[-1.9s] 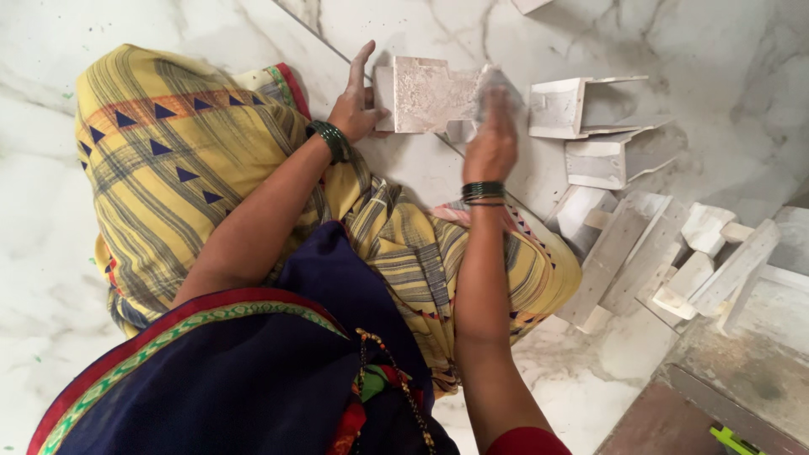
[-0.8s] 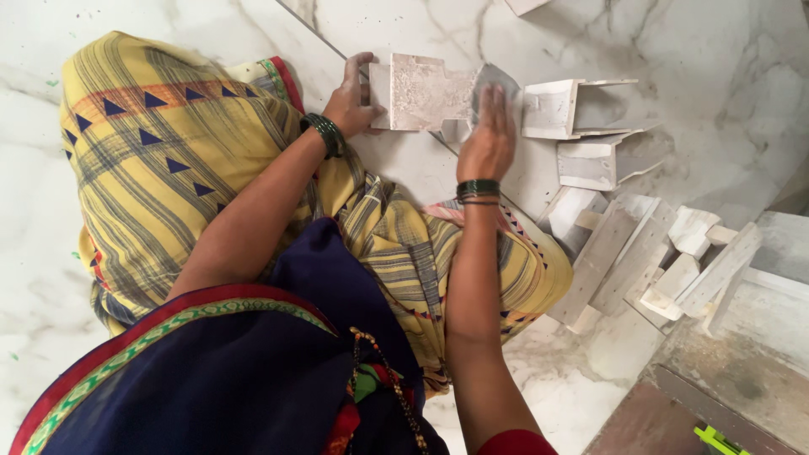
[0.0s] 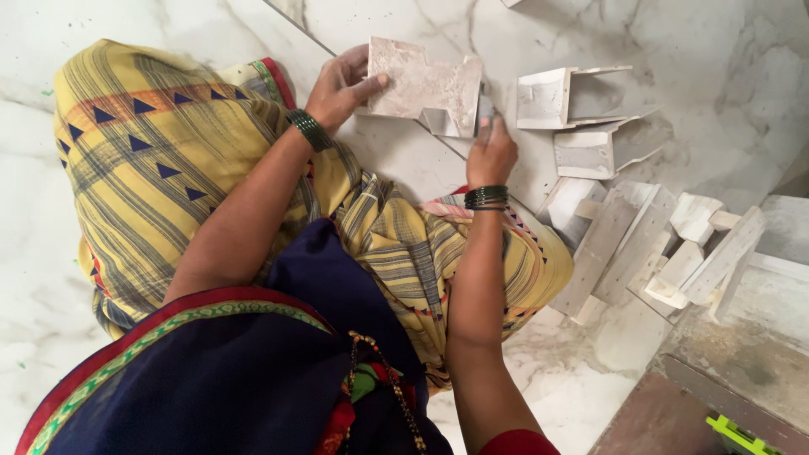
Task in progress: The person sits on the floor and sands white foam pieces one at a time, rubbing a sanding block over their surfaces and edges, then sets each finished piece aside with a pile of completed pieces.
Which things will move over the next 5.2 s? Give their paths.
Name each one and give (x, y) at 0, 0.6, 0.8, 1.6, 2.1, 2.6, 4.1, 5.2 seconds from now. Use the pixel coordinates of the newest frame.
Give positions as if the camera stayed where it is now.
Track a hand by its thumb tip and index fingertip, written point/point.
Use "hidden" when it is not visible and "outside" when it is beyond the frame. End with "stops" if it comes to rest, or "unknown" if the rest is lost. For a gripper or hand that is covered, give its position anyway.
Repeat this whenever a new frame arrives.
white U-shaped foam piece: (423, 86) (447, 64) (446, 63) (445, 61) (449, 91) (452, 100) (443, 118) (433, 78)
gray folded sandpaper: (485, 114) (393, 101) (437, 90) (458, 109) (516, 94) (424, 70) (507, 82) (416, 105)
left hand: (383, 74)/(387, 52) (389, 102)/(393, 99) (388, 105)/(394, 99) (388, 100)/(395, 91) (403, 138)/(409, 124) (382, 110)/(379, 73) (395, 134)/(432, 79) (419, 131)/(390, 37)
right hand: (488, 123)/(494, 106) (405, 133)/(389, 101) (446, 123)/(433, 85) (467, 116)/(469, 95) (512, 126)/(515, 82) (440, 107)/(417, 68) (525, 104)/(531, 87) (413, 123)/(416, 91)

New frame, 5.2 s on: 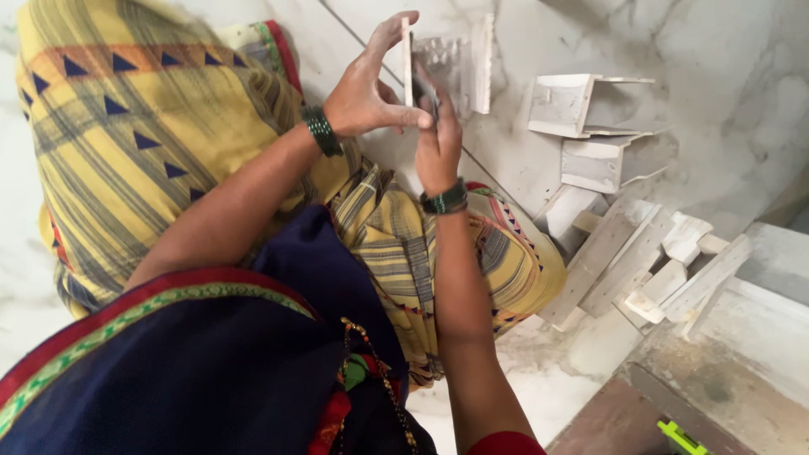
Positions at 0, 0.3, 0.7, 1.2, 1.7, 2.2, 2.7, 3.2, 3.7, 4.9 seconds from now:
white U-shaped foam piece: (447, 66) (451, 71) (440, 73) (431, 62) (438, 73) (441, 74) (435, 83) (435, 75) (418, 70) (429, 73)
gray folded sandpaper: (423, 91) (441, 87) (422, 92) (410, 90) (414, 96) (418, 70) (416, 92) (429, 132) (507, 114) (390, 74)
left hand: (425, 122)/(406, 13) (431, 136)/(422, 13) (431, 134)/(404, 16) (423, 121)/outside (426, 124)/(406, 14) (424, 120)/(406, 14) (428, 129)/(413, 21) (395, 112)/(399, 35) (384, 91)/(396, 23) (367, 123)/(378, 8)
right hand: (419, 110)/(425, 76) (428, 98)/(434, 63) (408, 100)/(417, 61) (419, 139)/(422, 94) (390, 123)/(400, 105) (382, 95)/(390, 60) (394, 142)/(390, 126) (448, 163)/(436, 124) (502, 153)/(515, 107) (387, 103)/(377, 62)

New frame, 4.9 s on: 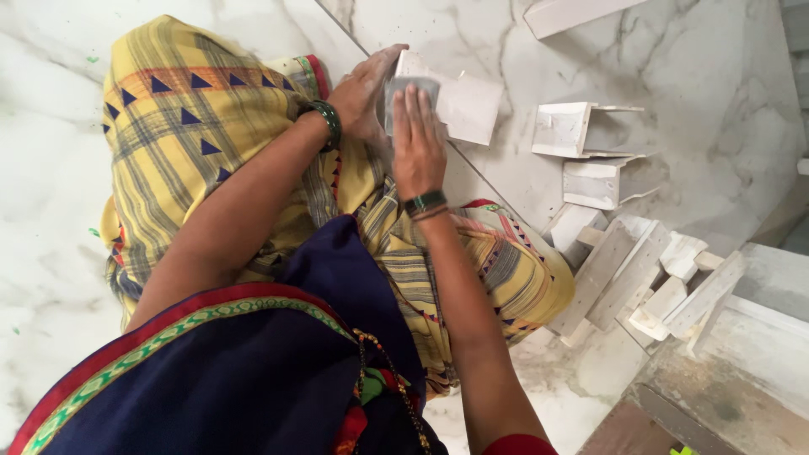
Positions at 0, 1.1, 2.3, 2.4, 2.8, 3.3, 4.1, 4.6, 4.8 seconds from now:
white U-shaped foam piece: (445, 101) (447, 91) (435, 65) (435, 66) (435, 73) (438, 81) (433, 125) stops
gray folded sandpaper: (412, 101) (491, 108) (490, 90) (481, 93) (463, 98) (418, 114) (420, 87) (446, 84) (501, 86)
left hand: (388, 146)/(402, 46) (392, 134)/(398, 38) (404, 109)/(392, 2) (405, 113)/(395, 4) (403, 115)/(397, 5) (397, 120)/(402, 16) (405, 155)/(416, 66) (426, 82)/(431, 77) (393, 32)/(397, 35)
right hand: (408, 127)/(401, 91) (487, 134)/(491, 91) (483, 135)/(484, 82) (483, 138)/(470, 85) (466, 145)/(457, 93) (430, 142)/(431, 97) (448, 109)/(440, 65) (466, 121)/(473, 82) (496, 109)/(503, 84)

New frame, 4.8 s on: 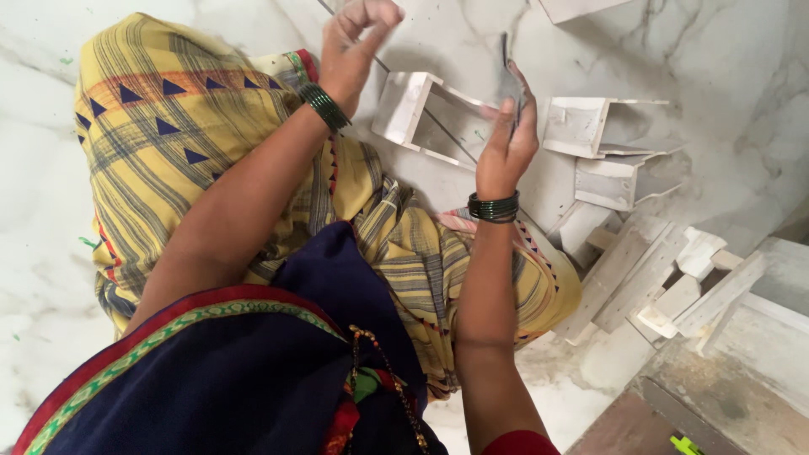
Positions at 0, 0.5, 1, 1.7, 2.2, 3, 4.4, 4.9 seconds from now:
white U-shaped foam piece: (432, 120) (432, 120) (447, 121) (449, 86) (460, 101) (418, 64) (438, 73) (434, 73)
gray folded sandpaper: (508, 81) (497, 110) (525, 115) (470, 109) (419, 117) (464, 105) (499, 106) (417, 147)
left hand: (389, 20)/(394, 23) (381, 174)/(441, 58) (386, 140)/(414, 63) (427, 135)/(435, 7) (433, 132)/(439, 37) (404, 99)/(456, 109) (427, 118)/(411, 9) (381, 6)/outside
right hand: (502, 106)/(511, 78) (498, 145)/(490, 99) (524, 139)/(532, 107) (481, 141)/(460, 105) (436, 150)/(416, 115) (475, 147)/(471, 102) (503, 136)/(506, 99) (426, 181)/(409, 138)

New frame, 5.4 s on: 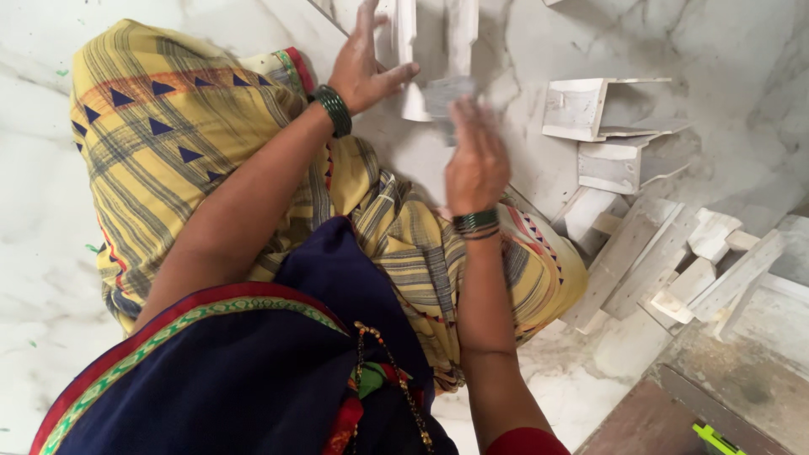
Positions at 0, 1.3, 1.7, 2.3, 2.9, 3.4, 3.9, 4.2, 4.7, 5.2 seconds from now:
white U-shaped foam piece: (436, 57) (455, 52) (454, 39) (457, 40) (458, 49) (462, 67) (471, 89) (475, 108) (473, 96) (449, 32)
gray folded sandpaper: (449, 102) (490, 107) (456, 107) (491, 113) (431, 102) (426, 113) (461, 91) (456, 92) (448, 95) (440, 97)
left hand: (417, 67)/outside (445, 30)/outside (440, 33)/outside (430, 67)/(412, 5) (411, 80)/(411, 9) (413, 96)/(431, 1) (435, 133)/(440, 35) (436, 148)/(448, 52) (441, 144)/(437, 43) (429, 96)/outside
right hand: (473, 141)/(456, 100) (495, 125)/(496, 99) (469, 136)/(458, 99) (491, 134)/(499, 108) (426, 129)/(421, 99) (422, 124)/(423, 103) (431, 122)/(436, 104) (429, 127)/(435, 105) (428, 139)/(425, 124) (433, 143)/(427, 104)

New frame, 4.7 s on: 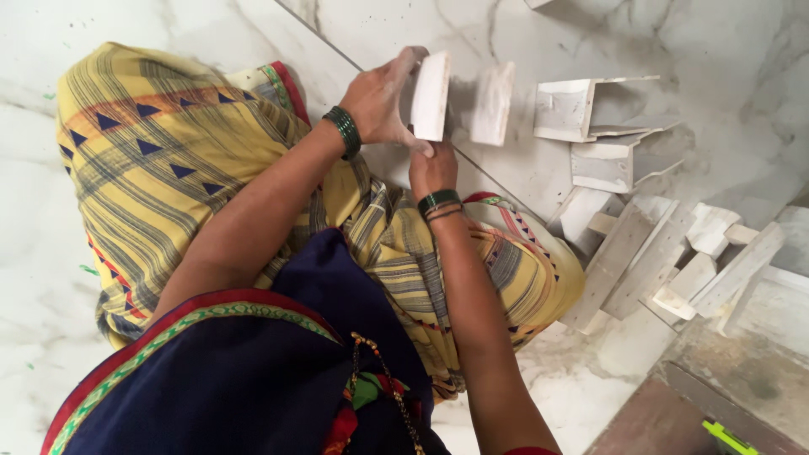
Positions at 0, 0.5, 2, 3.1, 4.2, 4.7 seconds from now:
white U-shaped foam piece: (460, 101) (433, 39) (400, 68) (442, 73) (579, 95) (584, 95)
gray folded sandpaper: (436, 100) (427, 103) (469, 97) (449, 111) (542, 89) (556, 85)
left hand: (431, 150)/(422, 50) (416, 103)/outside (357, 13)/(375, 6) (415, 68)/(393, 28) unknown
right hand: (419, 145)/(416, 130) (423, 150)/(415, 111) (467, 140)/(460, 101) (458, 155)/(445, 99) (543, 117)/(555, 76) (558, 105)/(566, 75)

